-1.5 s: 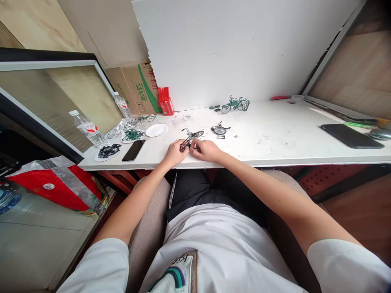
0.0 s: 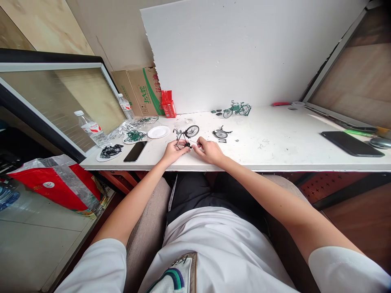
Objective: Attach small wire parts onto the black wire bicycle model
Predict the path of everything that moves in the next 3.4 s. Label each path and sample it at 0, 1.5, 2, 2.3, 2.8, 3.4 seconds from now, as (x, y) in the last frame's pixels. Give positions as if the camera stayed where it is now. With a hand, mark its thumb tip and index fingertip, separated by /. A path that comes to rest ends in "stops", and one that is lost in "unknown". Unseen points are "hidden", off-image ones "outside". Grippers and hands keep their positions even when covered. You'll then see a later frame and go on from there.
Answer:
black wire bicycle model: (186, 138) (191, 138) (193, 142) (195, 142) (198, 140) (198, 141)
left hand: (190, 147)/(188, 142) (188, 144)/(187, 140) (191, 148)/(192, 142) (195, 153)/(196, 144) (192, 155)/(194, 138) (190, 144)/(192, 145)
right hand: (194, 146)/(197, 146) (197, 146)/(195, 147) (191, 150)/(193, 145) (193, 146)/(196, 146) (199, 137)/(199, 143) (199, 137)/(195, 140)

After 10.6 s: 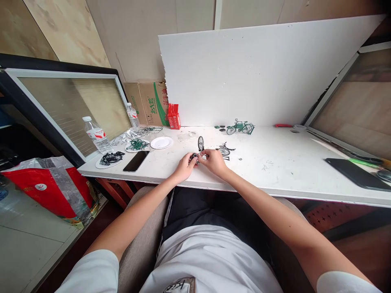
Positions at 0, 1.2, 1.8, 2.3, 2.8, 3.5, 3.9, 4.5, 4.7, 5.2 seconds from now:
right hand: (199, 156)/(200, 157) (201, 157)/(202, 158) (202, 157)/(202, 157) (199, 154)/(201, 155) (214, 141)/(210, 147) (216, 147)/(215, 148) (213, 143)/(213, 144) (212, 145)/(214, 146) stops

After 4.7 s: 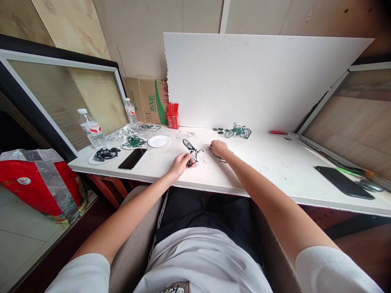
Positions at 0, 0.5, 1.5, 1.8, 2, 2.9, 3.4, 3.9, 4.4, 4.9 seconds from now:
thin short wire pin: hidden (208, 145) (209, 150) (210, 150) (211, 149) (213, 146) (203, 155) (203, 157) (202, 158) (210, 154)
left hand: (192, 154)/(191, 158) (193, 154)/(191, 157) (193, 154)/(192, 158) (193, 154)/(192, 158) (193, 153)/(192, 158) (193, 154)/(193, 158) (196, 158)/(196, 159) stops
right hand: (209, 147)/(212, 149) (208, 147)/(213, 148) (212, 150)/(210, 150) (212, 150)/(212, 149) (213, 150)/(212, 150) (210, 149)/(210, 149) (198, 156)/(198, 159) (198, 156)/(198, 159) (199, 155)/(199, 160) (204, 151)/(206, 162)

